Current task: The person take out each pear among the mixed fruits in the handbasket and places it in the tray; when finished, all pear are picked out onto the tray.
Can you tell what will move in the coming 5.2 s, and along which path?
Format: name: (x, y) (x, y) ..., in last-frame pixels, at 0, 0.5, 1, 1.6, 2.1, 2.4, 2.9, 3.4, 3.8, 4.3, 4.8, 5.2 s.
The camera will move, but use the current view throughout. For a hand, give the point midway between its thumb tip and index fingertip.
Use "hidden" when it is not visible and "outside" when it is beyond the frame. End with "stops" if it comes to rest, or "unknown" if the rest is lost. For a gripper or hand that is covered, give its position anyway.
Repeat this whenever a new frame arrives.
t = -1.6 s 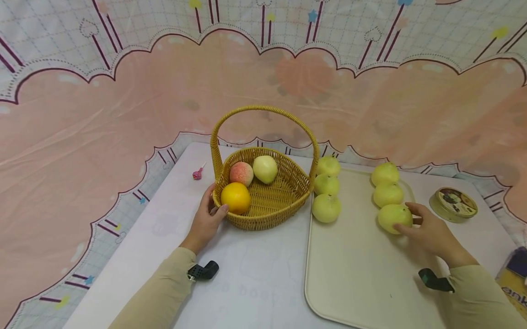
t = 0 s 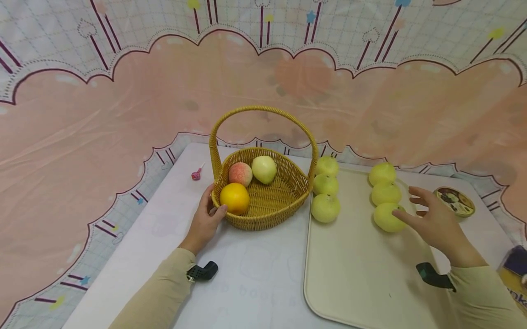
yellow-green pear: (263, 169) (263, 169) (263, 169) (263, 169) (263, 169) (263, 169) (263, 169) (262, 169) (263, 174) (261, 179) stops
right hand: (394, 200) (360, 198) (314, 197) (276, 185) (256, 178) (253, 175) (254, 174) (254, 172) (256, 170) (252, 178) (250, 185) (253, 179)

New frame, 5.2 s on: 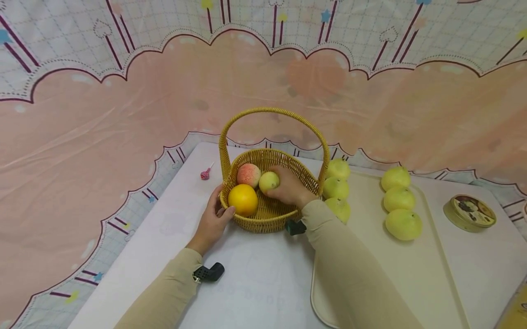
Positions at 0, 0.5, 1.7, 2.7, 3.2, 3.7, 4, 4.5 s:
yellow-green pear: (269, 183) (270, 183) (280, 188) (350, 204) (377, 209) (374, 211) (369, 214) (366, 219)
right hand: (262, 180) (261, 179) (271, 182) (343, 198) (370, 201) (366, 204) (362, 207) (359, 212)

